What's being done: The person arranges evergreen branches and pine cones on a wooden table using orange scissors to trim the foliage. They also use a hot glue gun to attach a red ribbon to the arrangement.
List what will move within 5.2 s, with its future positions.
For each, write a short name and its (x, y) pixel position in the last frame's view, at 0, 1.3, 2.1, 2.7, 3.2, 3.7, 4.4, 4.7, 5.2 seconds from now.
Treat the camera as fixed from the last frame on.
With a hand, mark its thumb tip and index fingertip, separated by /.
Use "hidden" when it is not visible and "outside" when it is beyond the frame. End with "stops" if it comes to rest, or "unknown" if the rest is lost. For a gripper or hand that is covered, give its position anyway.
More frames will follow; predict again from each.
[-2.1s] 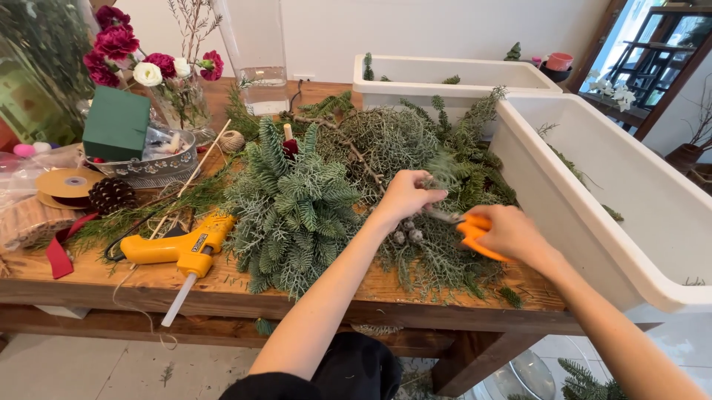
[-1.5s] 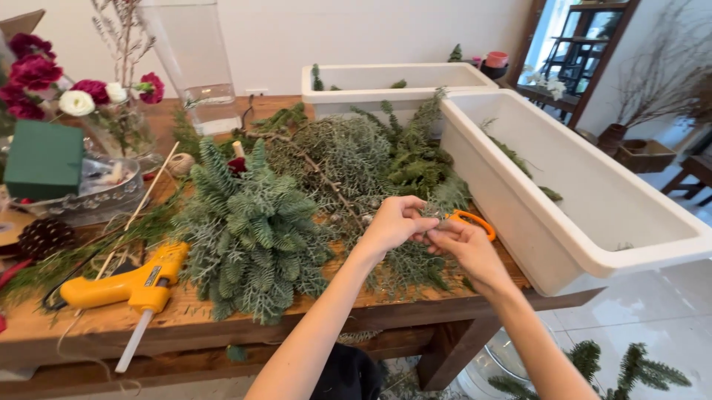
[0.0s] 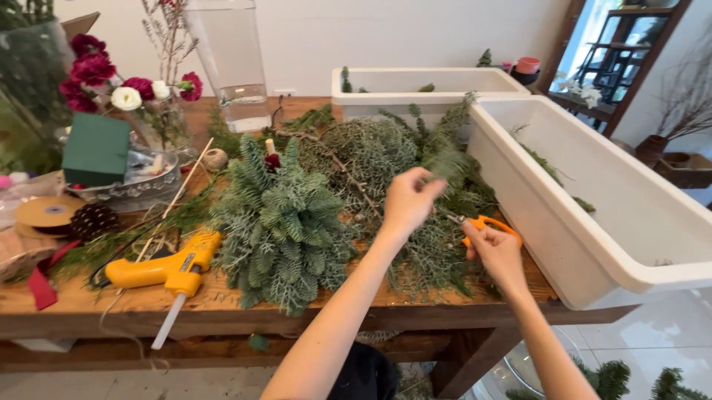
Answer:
small blue-green cypress sprig: (445, 164) (341, 220) (309, 215) hidden hidden hidden hidden hidden hidden
left hand: (444, 186)/(443, 186) (324, 257)/(334, 252) (313, 263)/(310, 261) (227, 152)/(247, 161) (253, 124)/(262, 115) (262, 120)/(272, 135) (263, 131)/(264, 154) (262, 163)/(270, 154) (262, 165)/(272, 159)
right hand: (466, 225)/(470, 251) (354, 220)/(350, 207) (318, 220)/(317, 213) (307, 216)/(303, 223) (303, 221)/(316, 234) (309, 225)/(306, 216) (307, 221)/(303, 218) (304, 223)/(302, 221) (300, 222)/(299, 216)

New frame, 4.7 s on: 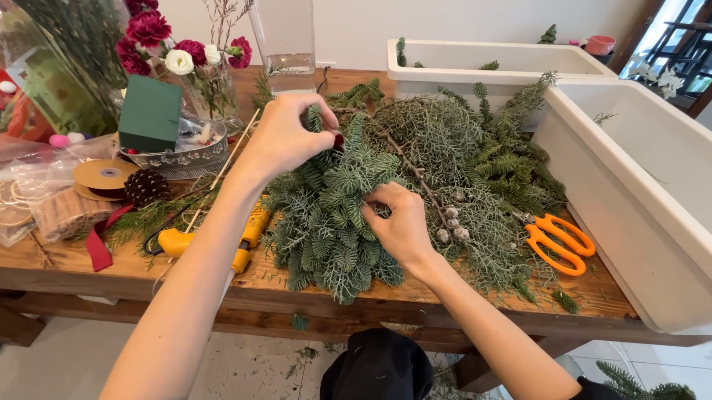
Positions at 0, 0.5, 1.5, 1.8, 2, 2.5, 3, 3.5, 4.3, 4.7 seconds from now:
right hand: (364, 205)/(361, 203) (358, 204)/(357, 197) (359, 199)/(357, 204) (359, 203)/(357, 200) (360, 199)/(359, 205) (359, 200)/(357, 202) (357, 196)/(358, 206) (358, 199)/(354, 199) (371, 211)/(379, 184) (372, 206)/(377, 192)

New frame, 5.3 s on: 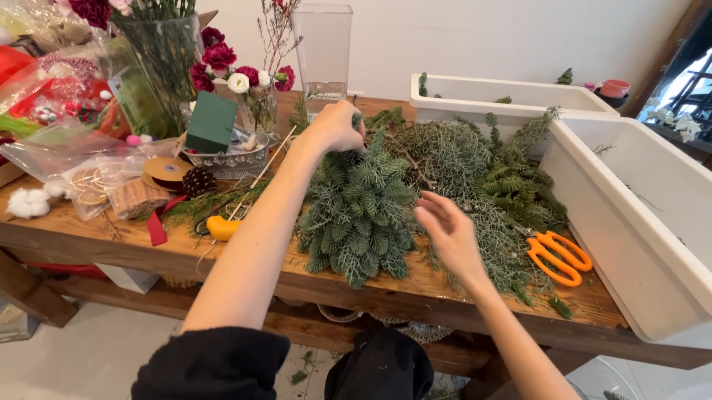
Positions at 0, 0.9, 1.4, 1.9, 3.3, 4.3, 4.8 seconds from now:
fir arrangement with red ribbon loop: (357, 209) (364, 209) (358, 214) (368, 205) (367, 214) (363, 206) (372, 186)
left hand: (361, 146)/(366, 144) (372, 148)/(367, 148) (359, 147)/(351, 145) (371, 131)/(361, 129) (326, 144)/(338, 145) (331, 51)/(338, 47) unknown
right hand: (414, 212)/(419, 193) (514, 237)/(504, 246) (514, 236)/(502, 245) (517, 236)/(503, 245) (517, 238)/(504, 248) (515, 235)/(501, 246) (509, 232)/(498, 241)

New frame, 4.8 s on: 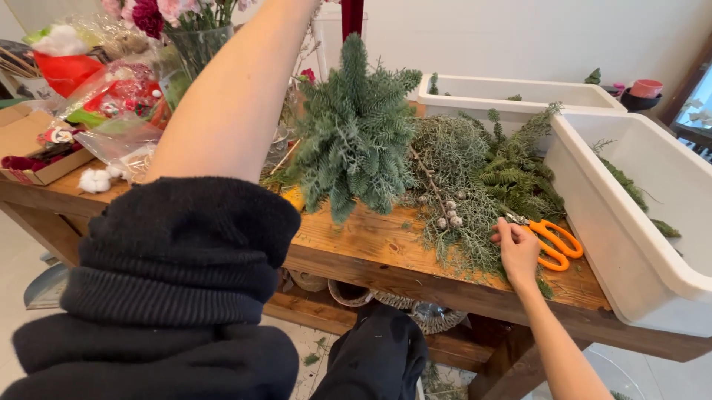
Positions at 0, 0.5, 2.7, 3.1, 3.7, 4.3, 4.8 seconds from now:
orange-handled scissors: (548, 239) (548, 239) (548, 239) (548, 239) (548, 239) (548, 239) (533, 239)
fir arrangement with red ribbon loop: (360, 171) (365, 132) (351, 150) (334, 158) (341, 180) (352, 170) (349, 180)
right hand: (500, 220)/(491, 229) (428, 218)/(416, 218) (431, 205)/(385, 196) (431, 206)/(371, 214) (423, 210)/(388, 226) (414, 200)/(386, 231) (532, 225)/(533, 221)

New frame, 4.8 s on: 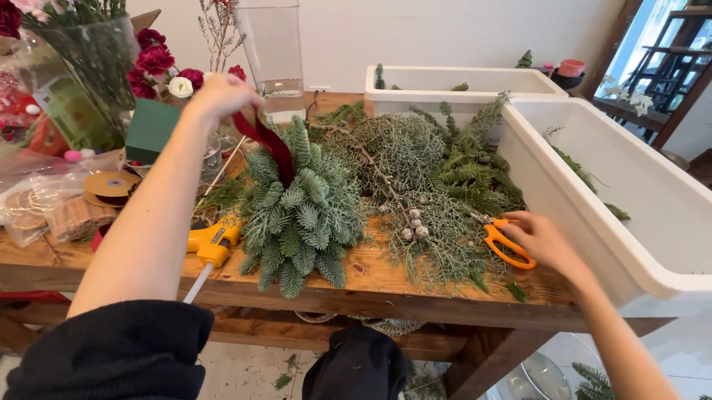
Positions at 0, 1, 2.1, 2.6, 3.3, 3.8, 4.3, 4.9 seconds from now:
orange-handled scissors: (504, 239) (525, 228) (508, 217) (442, 151) (425, 150) (415, 149) (482, 193) (495, 254)
feathery blue-green cypress sprig: hidden hidden (401, 68) (425, 86) (435, 89) (431, 93) (457, 59) (491, 189)
large blue-green cypress branch: (403, 150) (419, 154) (391, 137) (393, 140) (390, 142) (386, 144) (397, 162) (397, 162)
left hand: (264, 105)/(262, 104) (420, 121)/(427, 118) (380, 80)/(387, 65) (400, 90)/(404, 83) (408, 90)/(416, 87) (407, 93)/(413, 87) (453, 79)/(446, 81) (491, 195)/(482, 194)
right hand: (501, 224)/(500, 217) (510, 239)/(532, 212) (495, 226)/(510, 199) (433, 156)/(436, 137) (418, 154)/(426, 134) (407, 157)/(420, 135) (463, 199)/(486, 173) (528, 193)/(517, 205)

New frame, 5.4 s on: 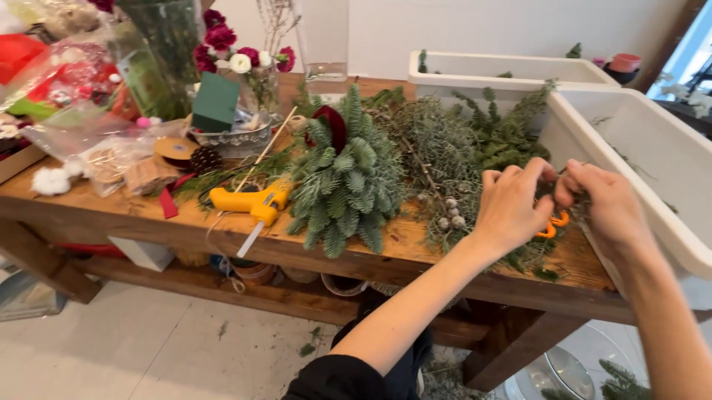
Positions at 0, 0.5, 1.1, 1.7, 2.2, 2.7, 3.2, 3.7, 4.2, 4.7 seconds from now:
feathery blue-green cypress sprig: (553, 191) (547, 190) (477, 228) (482, 224) (481, 225) (461, 251) (322, 297) (307, 299) (332, 252) (331, 220)
left hand: (545, 198)/(551, 182) (558, 200)/(540, 185) (461, 209)/(454, 196) (475, 197)/(473, 189) (474, 201)/(471, 197) (460, 204)/(463, 216) (314, 268)/(317, 270) (301, 265)/(304, 273) (328, 213)/(332, 216) (330, 208)/(332, 205)
right hand: (569, 163)/(573, 198) (568, 163)/(596, 186) (549, 168)/(563, 142) (491, 182)/(488, 190) (480, 194)/(467, 190) (520, 185)/(507, 174) (441, 166)/(435, 163) (342, 196)/(331, 189) (342, 183)/(343, 179) (335, 143)/(331, 143)

